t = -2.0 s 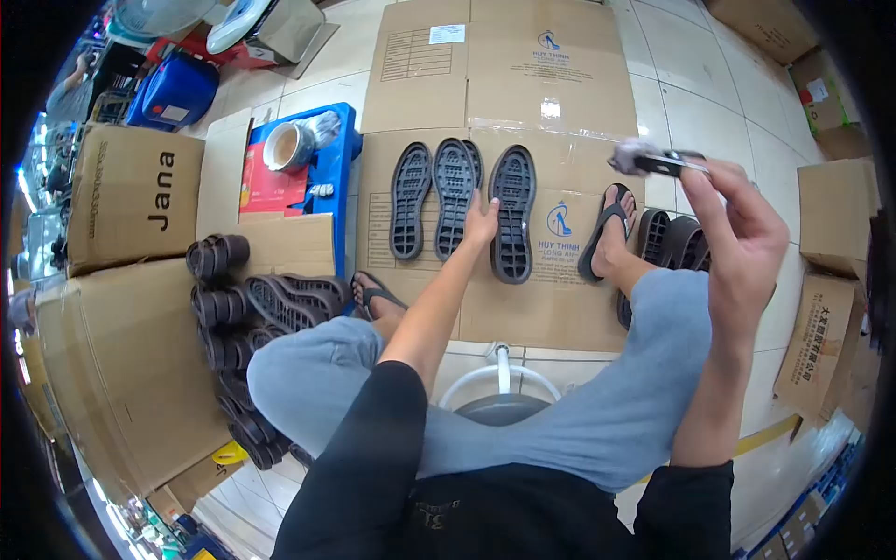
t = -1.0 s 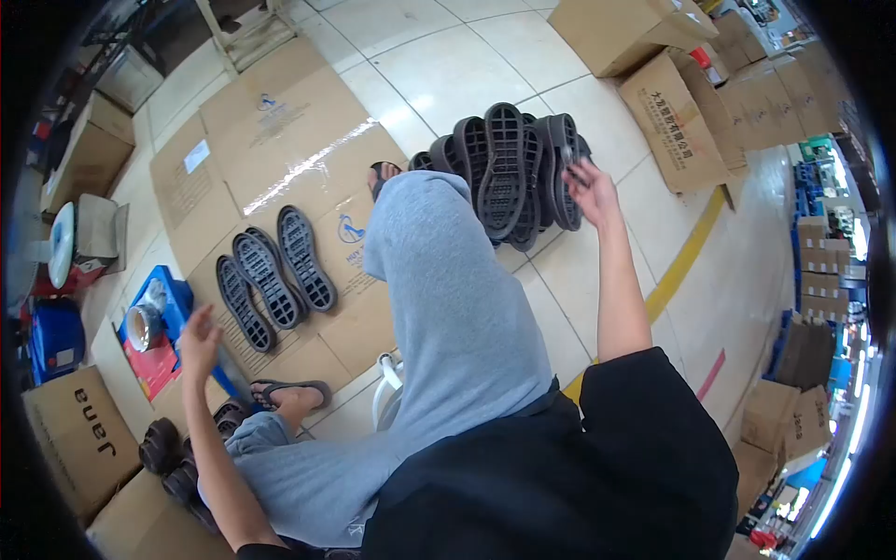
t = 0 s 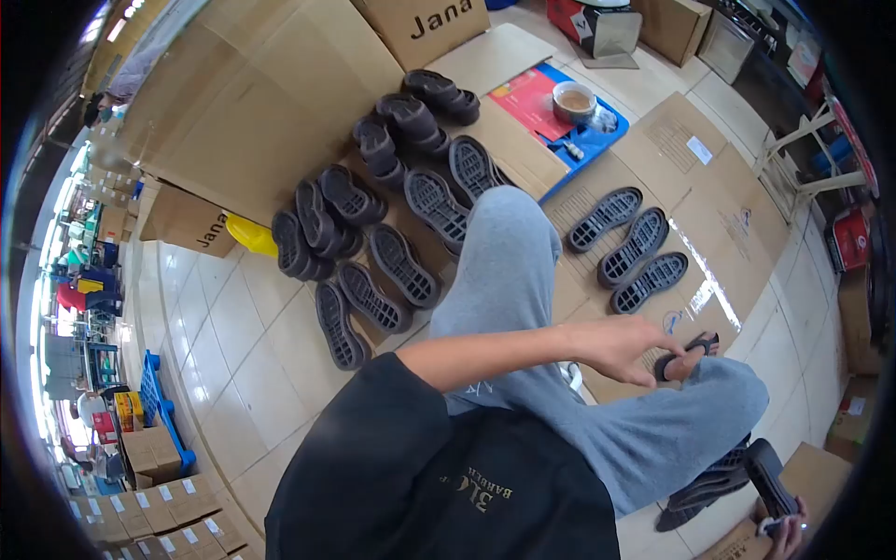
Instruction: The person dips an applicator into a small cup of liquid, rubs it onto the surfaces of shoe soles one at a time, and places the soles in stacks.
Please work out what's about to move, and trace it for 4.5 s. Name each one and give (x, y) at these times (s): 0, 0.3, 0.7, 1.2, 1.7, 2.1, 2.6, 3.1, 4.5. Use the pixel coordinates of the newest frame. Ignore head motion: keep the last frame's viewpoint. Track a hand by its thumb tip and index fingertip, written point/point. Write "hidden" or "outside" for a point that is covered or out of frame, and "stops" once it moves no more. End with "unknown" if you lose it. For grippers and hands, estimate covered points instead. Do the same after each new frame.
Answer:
metal clip applicator with cotton swab: (774, 525) (770, 460) (711, 297) (711, 277) (630, 317) (604, 405) (708, 262) (638, 346) (732, 316)
dark rubber shoe sole: (771, 483) (688, 458) (624, 342) (633, 332) (615, 296) (602, 291) (614, 335) (602, 314) (627, 287)
left hand: (653, 382)/(678, 350) (722, 382)/(733, 417) (618, 321)/(651, 338) (610, 319)/(646, 349) (575, 262)/(634, 296) (577, 249)/(632, 290) (604, 287)/(644, 333) (578, 271)/(623, 313) (632, 246)/(640, 270)
right hand: (780, 522)/(784, 510) (737, 498)/(738, 492) (740, 312)/(722, 305) (729, 300)/(712, 287) (648, 329)/(636, 327) (616, 415)/(615, 415) (709, 296)/(713, 282) (638, 382)/(650, 361) (737, 337)/(739, 325)

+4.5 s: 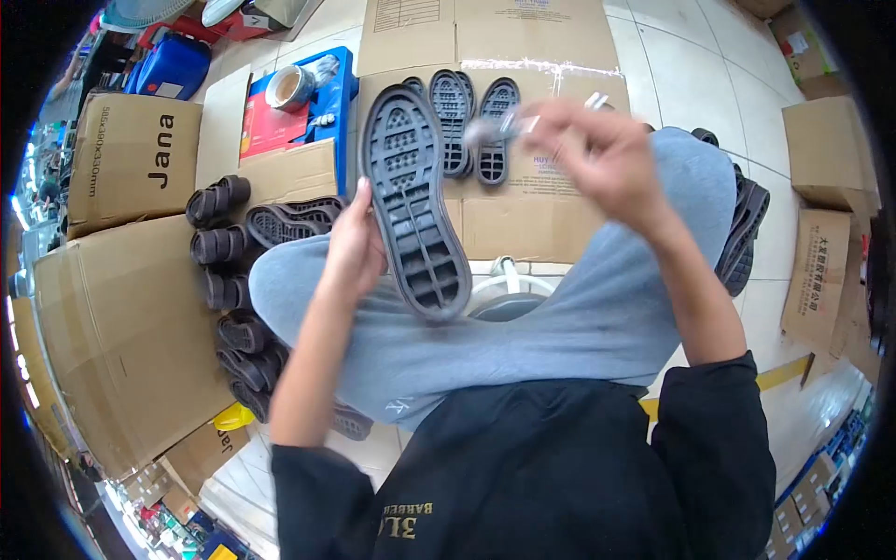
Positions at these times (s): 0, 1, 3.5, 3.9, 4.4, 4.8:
metal clip applicator with cotton swab: (497, 130) hidden hidden (110, 287) (441, 278) (296, 202)
dark rubber shoe sole: (414, 203) (492, 138) stops
dark rubber shoe sole: hidden (753, 229) hidden (402, 358) (439, 401) (440, 379)
dark rubber shoe sole: hidden hidden hidden (402, 328) (417, 395) (398, 376)
left hand: (366, 179)/(406, 178) (421, 130)/(420, 134) unknown
right hand: (533, 142)/(523, 125) (769, 270)/(764, 260) unknown

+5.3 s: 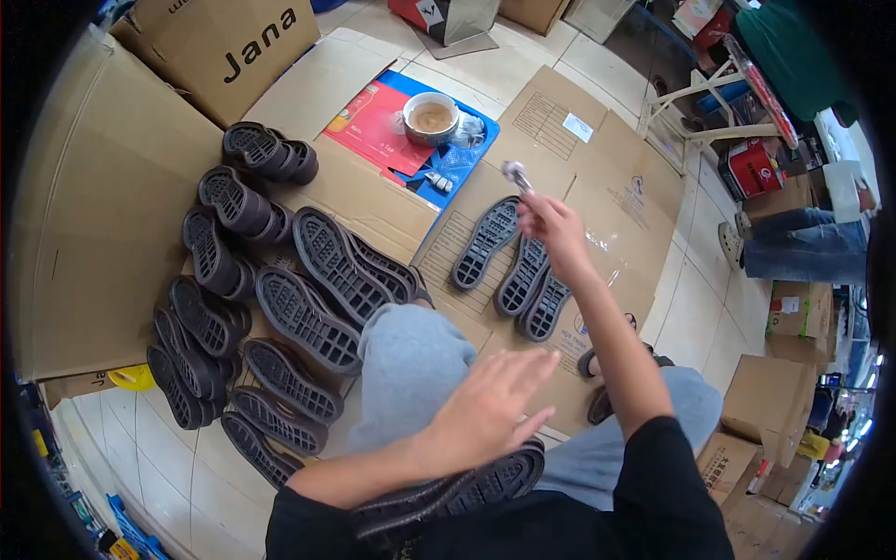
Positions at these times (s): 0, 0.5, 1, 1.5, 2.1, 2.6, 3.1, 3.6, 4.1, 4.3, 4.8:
metal clip applicator with cotton swab: (519, 179) (431, 111) (436, 119) (443, 125) (437, 122) (462, 128) (584, 315) (674, 442) (736, 424) (723, 407) (685, 326)
dark rubber shoe sole: (455, 497) hidden hidden hidden hidden (445, 484) (465, 484) (526, 448) (599, 392) (599, 406) (593, 371)
left hand: (549, 415)/(551, 354) (520, 424)/(516, 387) (511, 411)/(522, 375) (511, 414)/(523, 372) (498, 431)/(491, 418) (463, 495)/(469, 453) (488, 550)/(488, 521) (498, 555)/(500, 528) (639, 369)/(648, 376) (647, 390)/(660, 394) (588, 363)/(647, 375)
right hand: (532, 193)/(521, 197) (433, 108)/(451, 120) (437, 117)/(453, 125) (440, 122)/(459, 130) (437, 122)/(446, 118) (464, 124)/(467, 134) (610, 316)/(591, 325) (686, 449)/(668, 450) (740, 439)/(732, 425) (721, 427)/(710, 420) (699, 348)/(691, 328)

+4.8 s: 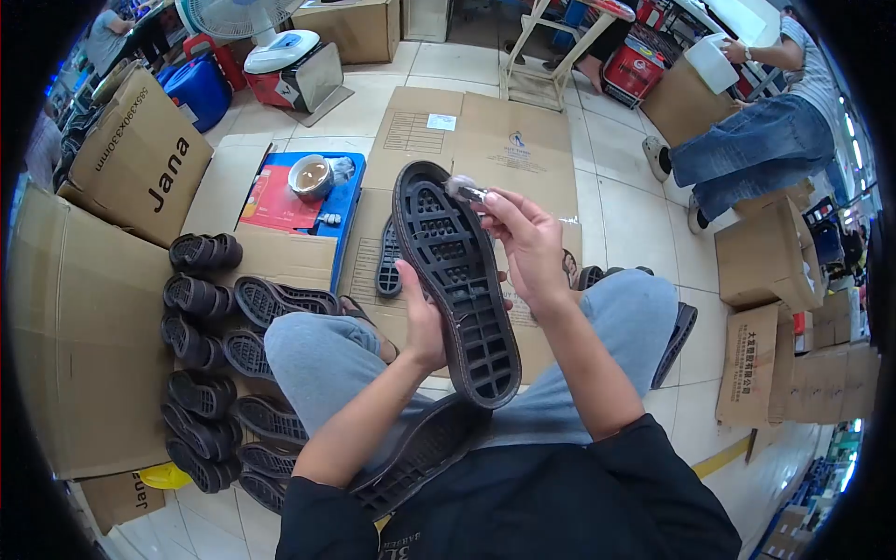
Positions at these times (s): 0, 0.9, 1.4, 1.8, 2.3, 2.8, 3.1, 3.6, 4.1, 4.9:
metal clip applicator with cotton swab: (468, 192) (423, 180) (441, 313) (495, 345) (451, 180) (472, 277) (489, 341) (448, 287) (484, 355) (555, 179)
dark rubber shoe sole: (456, 284) (441, 285) (418, 277) (430, 280) (468, 288) (438, 278) (428, 276) (451, 290) (451, 276) (456, 246)
left hand: (392, 261)/(485, 255) (390, 257)/(478, 267) (348, 251)/(435, 235) (362, 245)/(452, 238) (409, 247)/(494, 264) (383, 246)/(467, 252) (369, 249)/(450, 241) (379, 247)/(452, 240) (383, 242)/(456, 238) (439, 230)/(436, 246)
right hand: (493, 199)/(485, 192) (444, 178)/(441, 181) (459, 315)/(459, 316) (513, 346)/(512, 343) (477, 193)/(463, 179) (504, 296)/(487, 279) (523, 360)/(499, 344) (461, 286)/(456, 278) (509, 364)/(499, 353) (568, 188)/(568, 179)

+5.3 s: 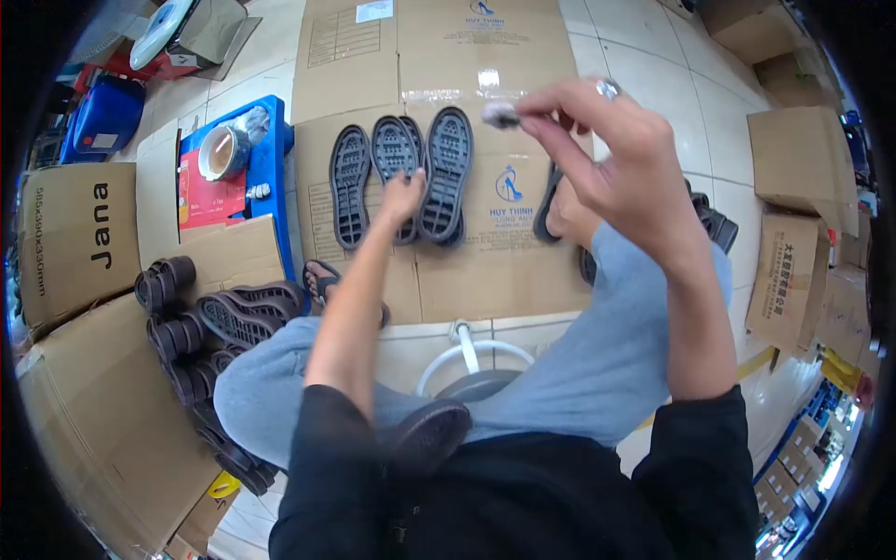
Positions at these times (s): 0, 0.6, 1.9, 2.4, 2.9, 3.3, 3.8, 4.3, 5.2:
metal clip applicator with cotton swab: (505, 116) (535, 167) (304, 371) (336, 482) (395, 512) (263, 431) (350, 449) (414, 513) (419, 494)
dark rubber shoe sole: (424, 440) (391, 444) (404, 351) (346, 365) (339, 379) (372, 409) (330, 394) (305, 393) (331, 377)
left hand: (422, 172)/(404, 176) (426, 503)/(386, 464) (341, 463)/(431, 405) (277, 449)/(353, 422) (262, 433)/(352, 406) (291, 461)/(386, 438) (264, 453)/(342, 406) (247, 441)/(318, 391) (267, 392)/(337, 344)
right hand: (535, 129)/(535, 112) (541, 182)/(531, 169) (334, 387)/(322, 347) (357, 487)/(346, 465) (425, 517)/(402, 515) (322, 424)/(277, 442) (400, 456)/(368, 449) (449, 515)/(425, 521) (457, 496)/(433, 500)

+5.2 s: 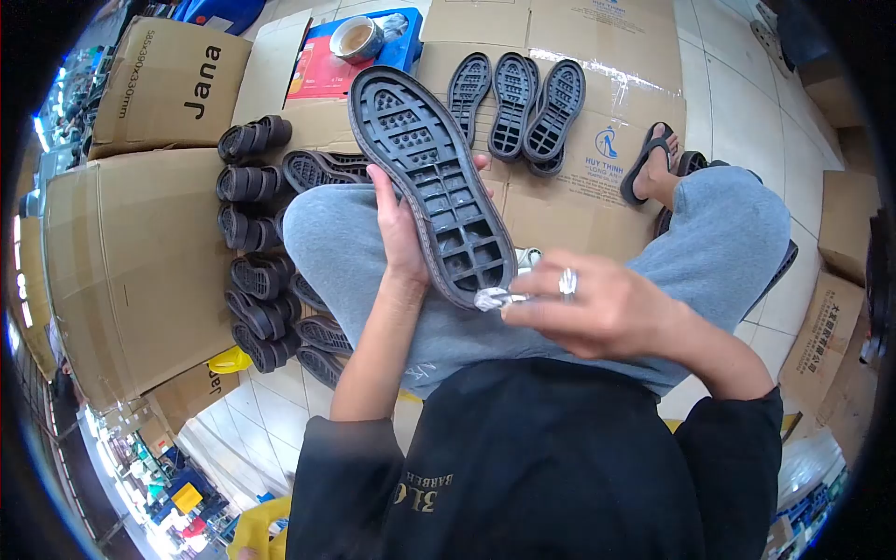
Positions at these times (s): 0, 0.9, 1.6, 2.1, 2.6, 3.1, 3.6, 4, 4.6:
metal clip applicator with cotton swab: (498, 298) hidden (757, 130) (515, 133) (488, 152) (442, 150) (143, 304) (336, 268) (318, 164)
dark rubber shoe sole: (433, 188) hidden (515, 97) stops
stacked pair of dark shoe soles: hidden hidden (826, 323) (768, 277) (768, 273) (829, 296) (422, 416) (406, 412) (332, 343)
left hand: (371, 166)/(460, 144) (511, 107)/(506, 107) (736, 128)/(728, 100) (521, 133)/(514, 116) (496, 151)/(489, 138) (442, 147)/(437, 125) (152, 316)/(157, 278) (356, 306)/(370, 270) (318, 171)/(332, 136)
right hand: (538, 316)/(515, 304) (663, 57)/(657, 35) (784, 185)/(765, 179) (753, 309)/(741, 303) (752, 302)/(747, 298) (808, 349)/(811, 338) (540, 355)/(525, 260) (495, 366)/(469, 267) (338, 157)/(337, 139)

